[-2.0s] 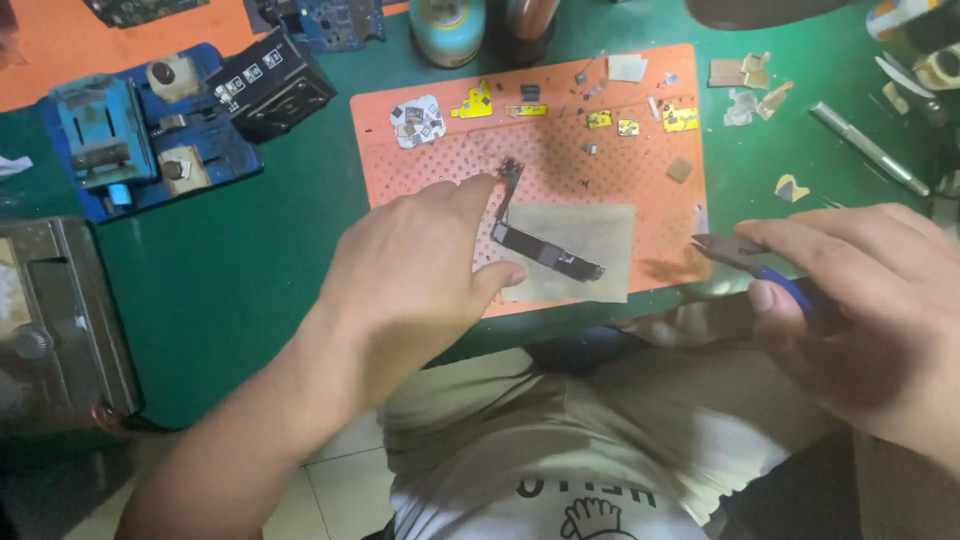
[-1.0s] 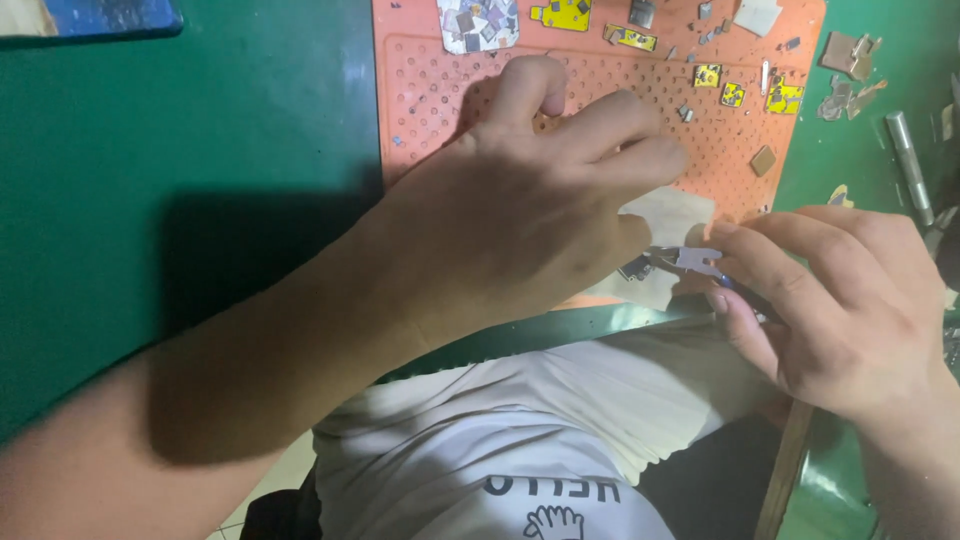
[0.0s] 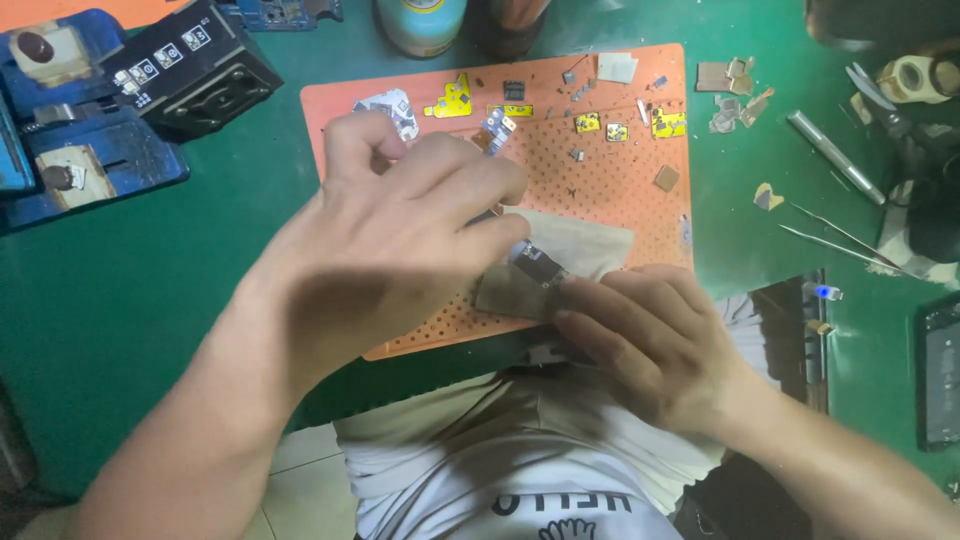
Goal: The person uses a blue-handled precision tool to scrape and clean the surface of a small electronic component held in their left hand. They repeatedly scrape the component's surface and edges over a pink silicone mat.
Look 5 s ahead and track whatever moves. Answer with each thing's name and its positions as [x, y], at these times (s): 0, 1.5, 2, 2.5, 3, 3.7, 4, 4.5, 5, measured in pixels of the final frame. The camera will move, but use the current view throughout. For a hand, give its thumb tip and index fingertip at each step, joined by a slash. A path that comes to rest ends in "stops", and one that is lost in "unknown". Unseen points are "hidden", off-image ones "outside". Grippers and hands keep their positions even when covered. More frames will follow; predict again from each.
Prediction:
blue-handled cutting pliers: [574, 354] [613, 286] [608, 285] [614, 284] [616, 284] [617, 283] [620, 284] [620, 285] [631, 292]
black L-shaped phone circuit board: [499, 233] [518, 294] [518, 293] [513, 294] [507, 293] [508, 293] [507, 295] [510, 295] [512, 287]
left hand: [460, 206]/[490, 236] [471, 228]/[471, 280] [486, 232]/[480, 281] [485, 230]/[479, 290] stops
right hand: [582, 360]/[574, 320] [606, 294]/[608, 260] [601, 295]/[601, 259] [604, 287]/[604, 261] [615, 287]/[603, 263] [621, 290]/[609, 266] [625, 291]/[613, 265] [625, 295]/[615, 264] [625, 300]/[626, 255]

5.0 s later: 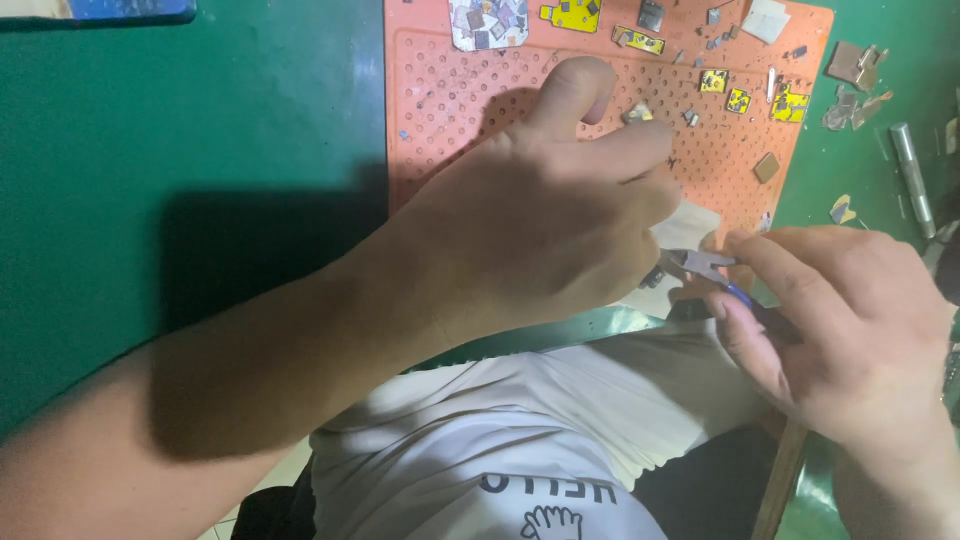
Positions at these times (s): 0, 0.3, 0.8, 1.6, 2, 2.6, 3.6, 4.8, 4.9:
blue-handled cutting pliers: [727, 285] [705, 286] [703, 283] [700, 280] [700, 281] [706, 281] [708, 279] [695, 280] [696, 280]
left hand: [616, 176]/[573, 257] [599, 189]/[573, 255] [594, 192]/[572, 268] [582, 189]/[569, 265] [580, 188]/[568, 269] [584, 191]/[571, 268] [595, 188]/[576, 267] [607, 208]/[585, 275] [614, 208]/[589, 270]
right hand: [717, 293]/[731, 241] [688, 283]/[718, 238] [690, 280]/[710, 243] [685, 279]/[708, 241] [693, 273]/[701, 246] [698, 269]/[698, 252] [692, 272]/[701, 249] [703, 286]/[695, 264] [705, 285]/[694, 262]

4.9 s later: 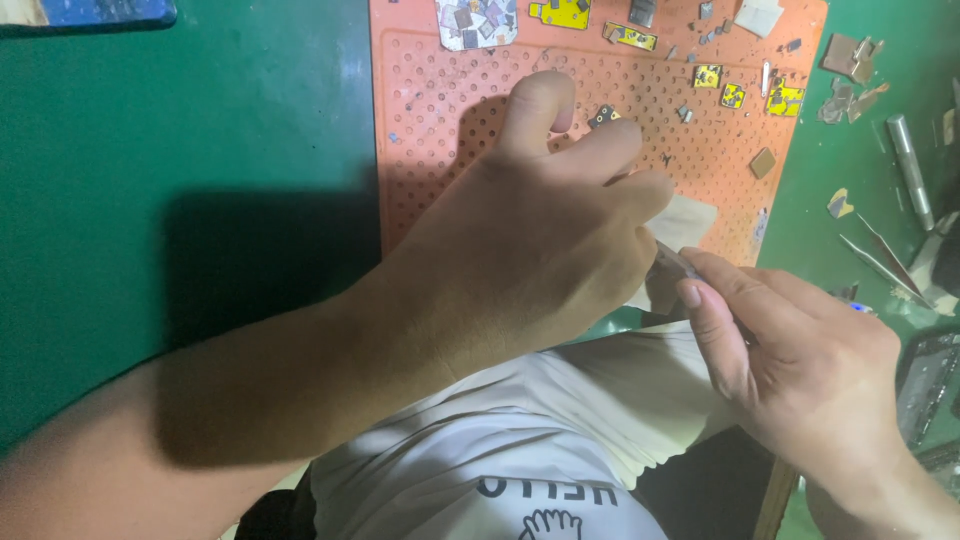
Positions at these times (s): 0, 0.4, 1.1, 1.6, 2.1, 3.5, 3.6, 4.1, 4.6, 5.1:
blue-handled cutting pliers: [694, 278] [707, 277] [708, 275] [708, 277] [702, 280] [703, 278] [698, 277] [696, 278] [697, 276] [752, 275]
left hand: [610, 208]/[586, 271] [599, 201]/[582, 274] [594, 198]/[580, 273] [598, 198]/[583, 273] [596, 200]/[586, 273] [592, 189]/[576, 260] [586, 189]/[573, 261] [581, 196]/[572, 260] [573, 199]/[563, 269] [586, 186]/[568, 254]
right hand: [704, 283]/[692, 260] [700, 273]/[703, 240] [696, 268]/[704, 243] [696, 268]/[704, 243] [692, 270]/[704, 244] [694, 267]/[703, 244] [690, 267]/[701, 250] [684, 266]/[699, 237] [683, 266]/[699, 248] [740, 266]/[740, 254]

